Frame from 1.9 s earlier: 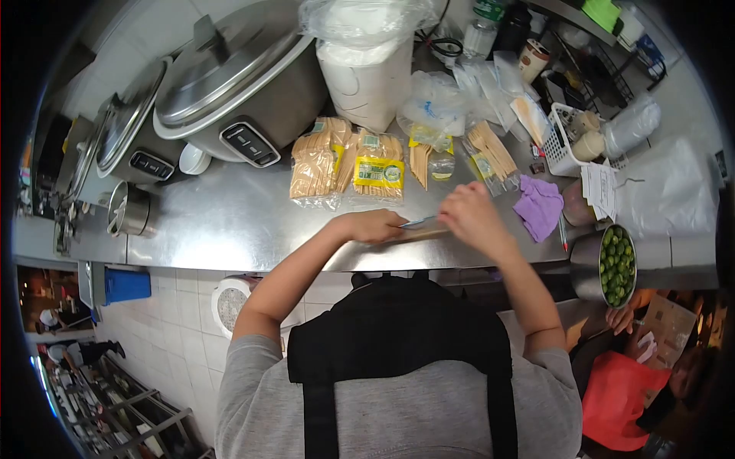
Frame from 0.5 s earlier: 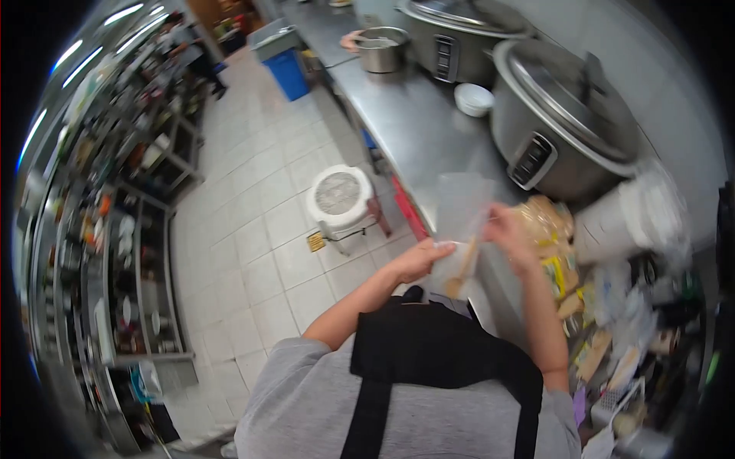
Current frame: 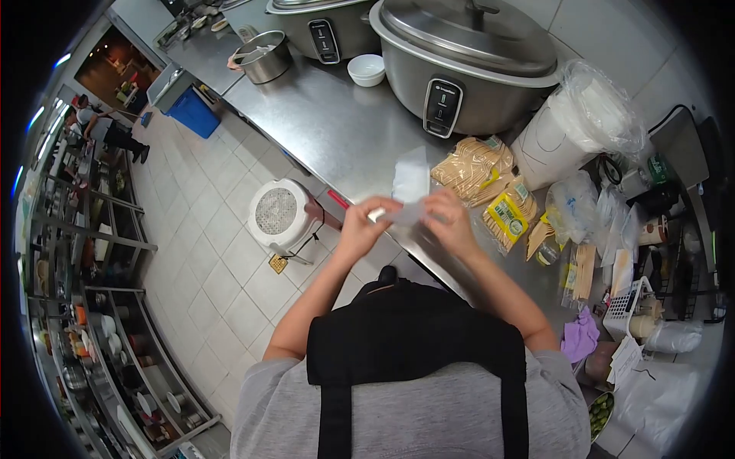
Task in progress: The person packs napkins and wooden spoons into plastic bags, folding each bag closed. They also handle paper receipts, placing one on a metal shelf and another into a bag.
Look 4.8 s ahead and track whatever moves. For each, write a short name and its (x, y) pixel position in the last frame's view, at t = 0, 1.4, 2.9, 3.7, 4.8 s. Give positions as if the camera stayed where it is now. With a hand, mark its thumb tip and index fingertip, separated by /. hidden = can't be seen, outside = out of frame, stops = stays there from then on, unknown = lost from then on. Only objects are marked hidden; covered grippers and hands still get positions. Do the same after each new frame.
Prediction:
clear plastic bag packed with napkin and cutlery: (409, 195) (483, 244) (470, 238) (456, 226) (380, 225)
left hand: (394, 216)/(398, 208) (474, 243)/(475, 244) (466, 229)/(465, 232) (446, 215)/(454, 227) (368, 225)/(392, 227)
right hand: (423, 218)/(422, 210) (493, 244)/(493, 242) unknown

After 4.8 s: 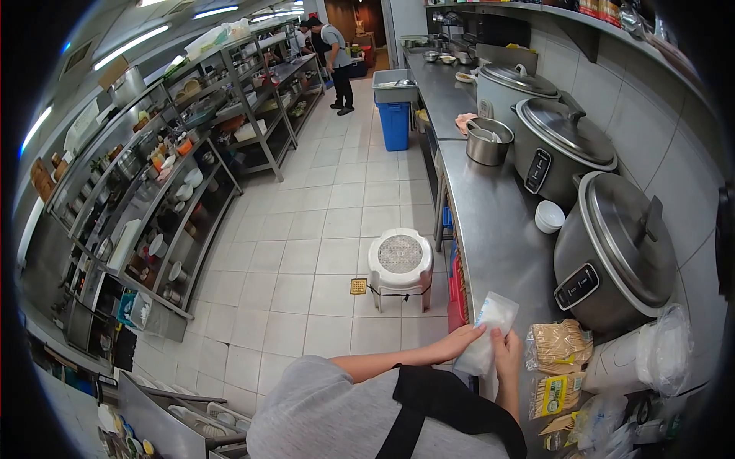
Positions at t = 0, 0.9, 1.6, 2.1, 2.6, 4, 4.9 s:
clear plastic bag packed with napkin and cutlery: (487, 330) (499, 336) (499, 337) (497, 337) (495, 338) (515, 426) outside
left hand: (483, 324)/(491, 338) (504, 334)/(506, 338) (504, 331)/(506, 337) (503, 329)/(503, 339) (505, 334)/(506, 328) (554, 411)/(550, 410) (527, 379)/(527, 382)
right hand: (494, 327)/(493, 323) (508, 334)/(508, 333) (508, 334)/(509, 332) (507, 335)/(508, 330) (505, 336)/(510, 335) (502, 458)/outside outside

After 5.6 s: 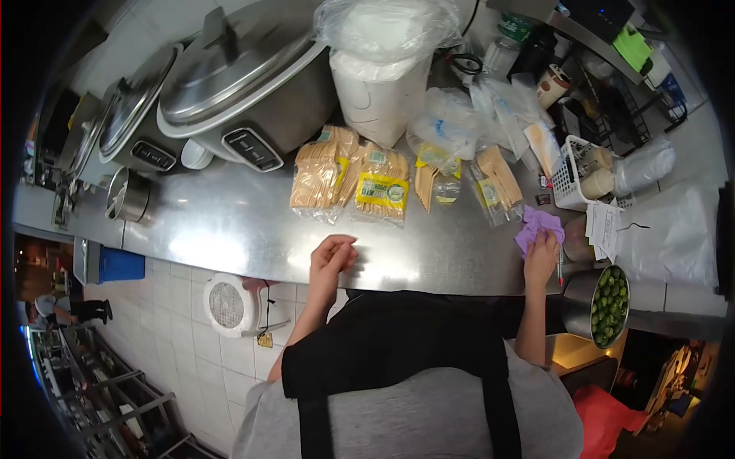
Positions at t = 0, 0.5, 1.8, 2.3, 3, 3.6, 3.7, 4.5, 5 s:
clear plastic bag: hidden hidden (431, 216) (393, 218) (381, 229) (373, 243) (371, 241) (395, 243) (390, 245)
spare clear plastic bags with blue print: hidden hidden (439, 233) (414, 245) (413, 262) stops
left hand: (348, 244)/(354, 240) (357, 248)/(364, 243) (410, 231)/(412, 224) (373, 231)/(375, 224) (364, 236)/(354, 217) (360, 225)/(341, 196) (354, 223)/(337, 198) (368, 243)/(354, 217) (365, 242)/(353, 218)
right hand: (533, 242)/(541, 232) (512, 178)/(515, 182) (502, 243)/(511, 229) (444, 189)/(448, 171) (394, 199)/(393, 196) (356, 233)/(363, 227) (358, 236)/(364, 232) (431, 224)/(436, 223) (503, 209)/(501, 206)

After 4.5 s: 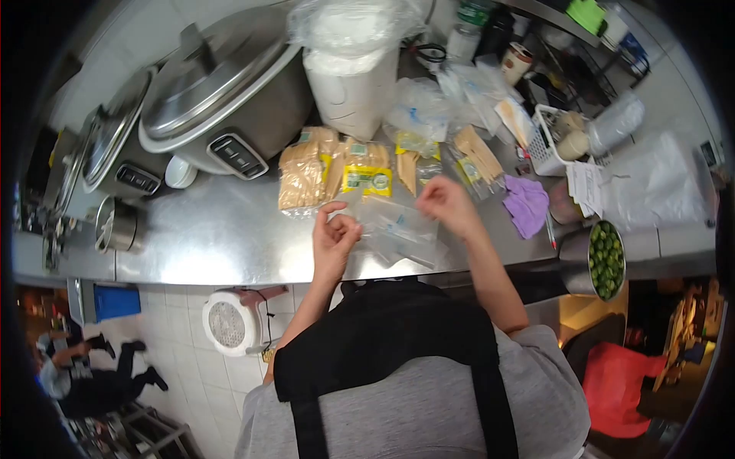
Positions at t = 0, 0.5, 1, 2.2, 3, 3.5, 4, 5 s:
clear plastic bag: (388, 224) (383, 226) (337, 244) (317, 259) (234, 214) (219, 221) (296, 181) (326, 230)
spare clear plastic bags with blue print: (408, 243) (408, 243) (408, 243) (408, 243) (464, 216) stops
left hand: (361, 227)/(345, 204) (359, 227)/(344, 205) (333, 244)/(313, 223) (286, 250)/(291, 244) (226, 254)/(228, 232) (254, 283)/(247, 249) (321, 252)/(325, 215) (339, 265)/(334, 246)
right hand: (419, 202)/(424, 200) (486, 179)/(484, 177) (341, 245)/(350, 244) (312, 239)/(317, 229) (458, 221)/(456, 192) (453, 183)/(453, 170) (429, 122)/(430, 120) (451, 1)/outside

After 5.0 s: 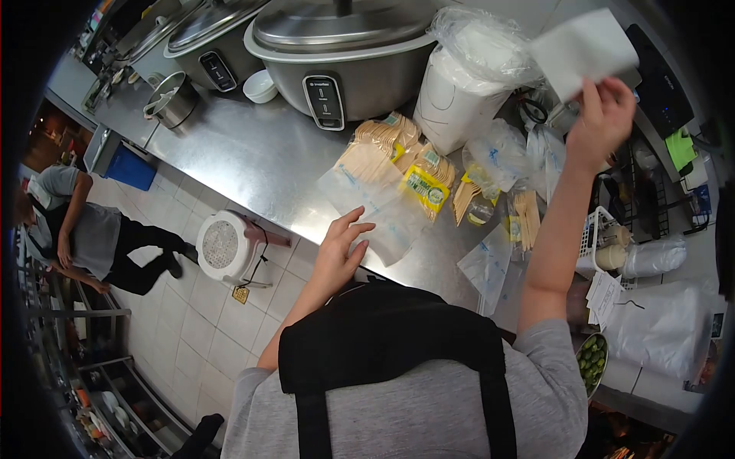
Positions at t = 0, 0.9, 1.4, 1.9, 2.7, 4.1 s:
clear plastic bag: (373, 209) (366, 179) (377, 197) (367, 205) (357, 204) (371, 209)
white paper napkin: (582, 53) (404, 244) (376, 202) (352, 208) (333, 209) (330, 208)
left hand: (367, 246)/(373, 227) (385, 217)/(395, 194) (406, 254)/(428, 226) (398, 260)/(424, 236) (312, 217)/(317, 209) (374, 216)/(378, 200)
right hand: (586, 81)/(602, 76) (423, 257)/(410, 235) (398, 204)/(386, 188) (381, 208)/(376, 192) (353, 212)/(355, 193) (521, 252)/(522, 251)

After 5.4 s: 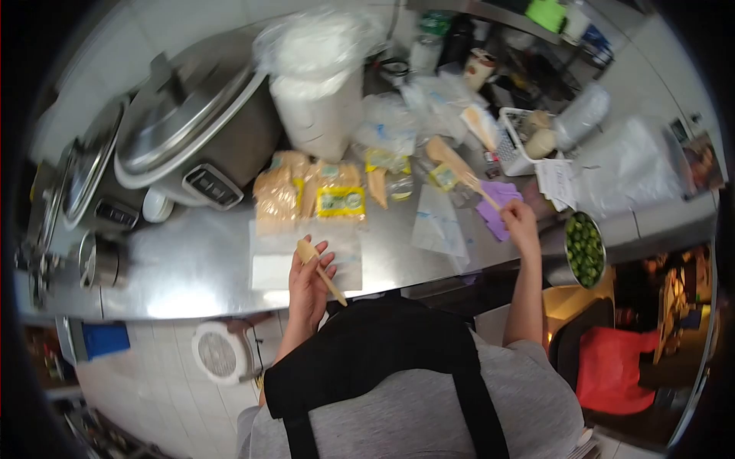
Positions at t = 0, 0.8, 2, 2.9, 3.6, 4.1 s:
wooden spoon: (320, 271) (380, 237) (343, 226) (390, 232) (384, 231) (374, 252)
wooden fork: (487, 197) (389, 259) (345, 228) (387, 231) (382, 231) (372, 252)
left hand: (315, 256)/(308, 237) (368, 200)/(378, 197) (256, 242)/(276, 227) (342, 263)/(335, 259) (359, 254)/(349, 248) (337, 253)/(335, 254)
right hand: (500, 212)/(502, 214) (403, 272)/(393, 266) (375, 241)/(368, 241) (419, 238)/(414, 240) (411, 241)/(406, 243) (403, 259)/(399, 261)

